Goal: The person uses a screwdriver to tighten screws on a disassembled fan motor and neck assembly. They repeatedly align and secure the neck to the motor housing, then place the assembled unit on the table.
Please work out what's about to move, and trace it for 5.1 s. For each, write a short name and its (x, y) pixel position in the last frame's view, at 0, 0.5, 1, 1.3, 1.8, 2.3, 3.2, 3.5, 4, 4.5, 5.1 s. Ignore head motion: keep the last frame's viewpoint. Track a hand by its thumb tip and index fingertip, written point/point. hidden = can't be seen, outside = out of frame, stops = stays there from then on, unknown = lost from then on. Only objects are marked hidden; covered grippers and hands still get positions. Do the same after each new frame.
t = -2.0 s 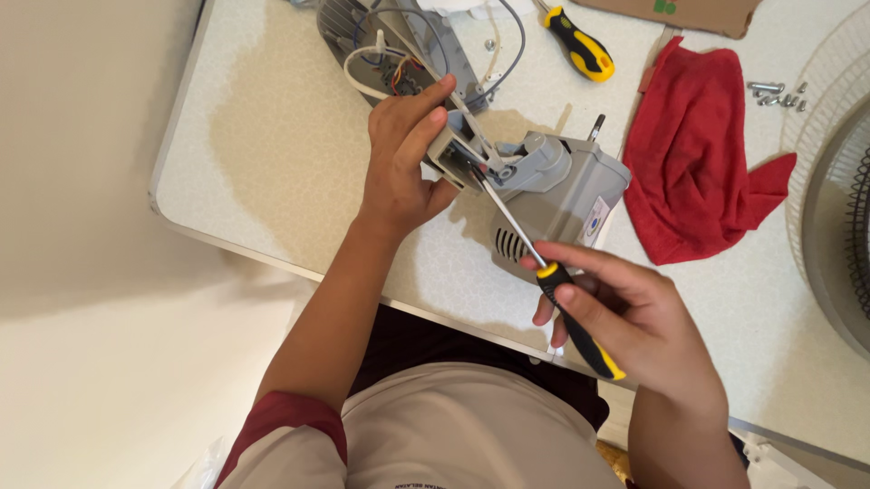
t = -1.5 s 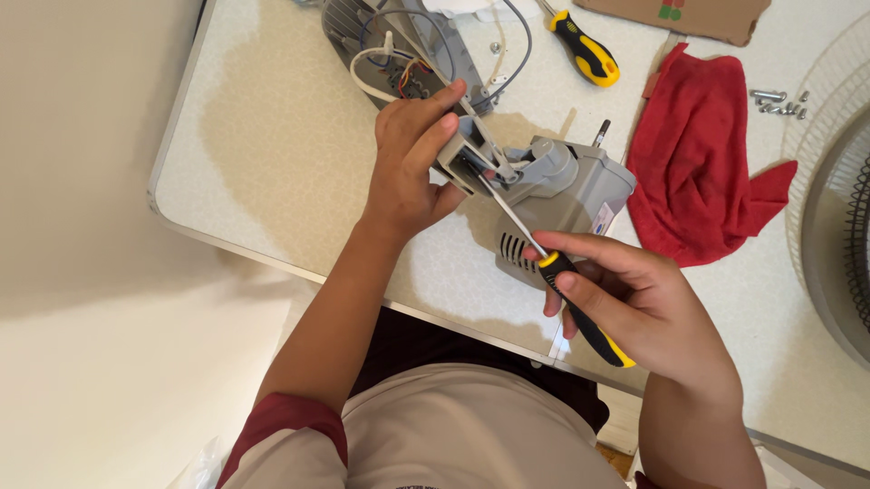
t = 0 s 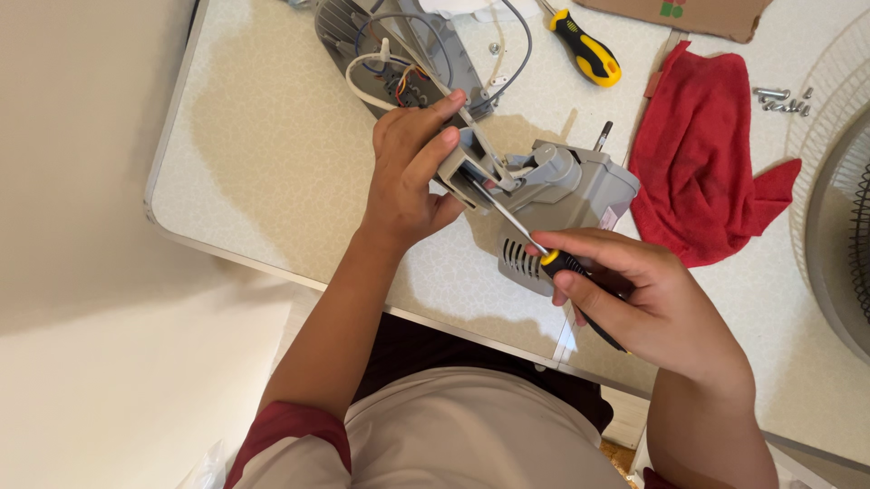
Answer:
black and yellow screwdriver: (559, 264) (560, 263) (565, 264) (561, 262) (554, 257) (550, 250) (552, 250) (563, 271) (563, 290) stops
left hand: (499, 180)/(457, 131) (496, 179)/(458, 132) (488, 174)/(455, 132) (490, 176)/(455, 132) (489, 176)/(455, 132) (496, 179)/(457, 131) (491, 177)/(455, 132) (495, 189)/(456, 133) (500, 186)/(491, 151) (501, 187)/(515, 191) (496, 184)/(500, 171)
right hand: (560, 287)/(540, 241) (559, 283)/(540, 239) (564, 283)/(547, 239) (555, 284)/(542, 237) (539, 273)/(539, 228) (536, 260)/(536, 231) (535, 260)/(535, 223) (554, 282)/(549, 239) (571, 299)/(557, 250) (558, 301)/(549, 250) (561, 302)/(552, 251)

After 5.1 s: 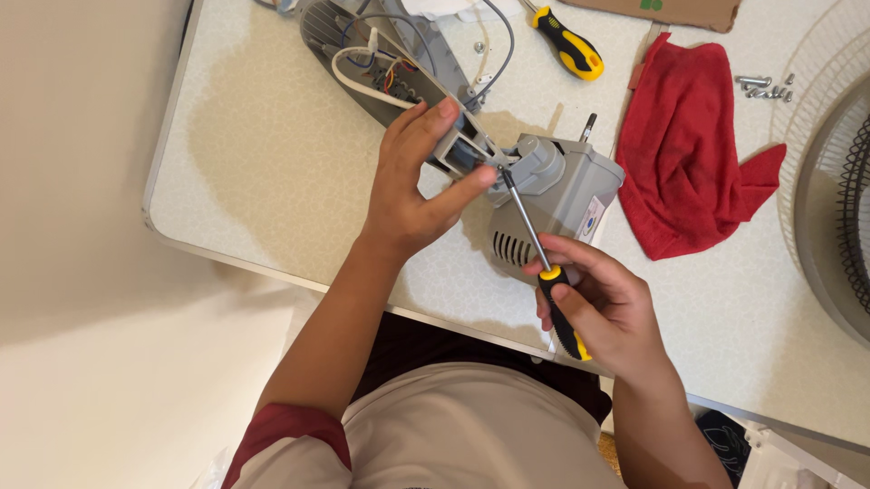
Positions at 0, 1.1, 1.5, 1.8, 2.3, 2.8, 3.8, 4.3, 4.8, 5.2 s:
black and yellow screwdriver: (553, 280) (556, 246) (553, 244) (547, 234) (549, 234) (549, 221) (590, 216) (600, 212) (591, 243) (571, 267)
left hand: (487, 177)/(489, 162) (465, 172)/(455, 154) (466, 175)/(458, 157) (464, 174)/(458, 156) (467, 173)/(458, 157) (463, 176)/(458, 156) (467, 177)/(463, 161) (467, 176)/(463, 160) (470, 177)/(462, 166) (473, 181)/(455, 160)
right hand: (555, 292)/(545, 241) (544, 255)/(525, 206) (543, 250)/(521, 205) (548, 251)/(525, 208) (549, 249)/(524, 205) (555, 255)/(527, 204) (599, 225)/(534, 188) (592, 194)/(529, 185) (589, 213)/(536, 194) (577, 269)/(549, 224)

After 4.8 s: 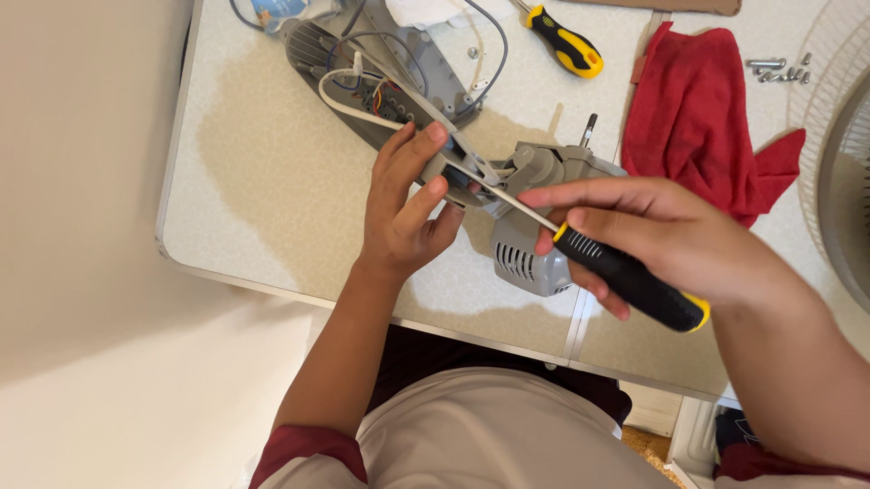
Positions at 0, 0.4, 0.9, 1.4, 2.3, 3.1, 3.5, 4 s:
black and yellow screwdriver: (580, 247) (569, 269) (693, 207) (671, 204) stops
gray fan motor and neck assembly: (492, 181) (495, 178) (486, 182) (482, 184) (486, 173) (490, 182) (495, 187) (503, 197)
left hand: (459, 183)/(441, 178) (462, 186)/(433, 172) (469, 177)/(412, 153) (458, 184)/(421, 152) (463, 181)/(428, 160) (455, 205)/(436, 162) (455, 207)/(463, 155) (465, 225)/(475, 165)
right hand: (576, 216)/(520, 200) (575, 270)/(543, 226) (672, 207)/(696, 178) (672, 203)/(693, 175) (559, 204)/(580, 168) (575, 205)/(592, 173) (585, 211)/(587, 180) (595, 231)/(620, 159)

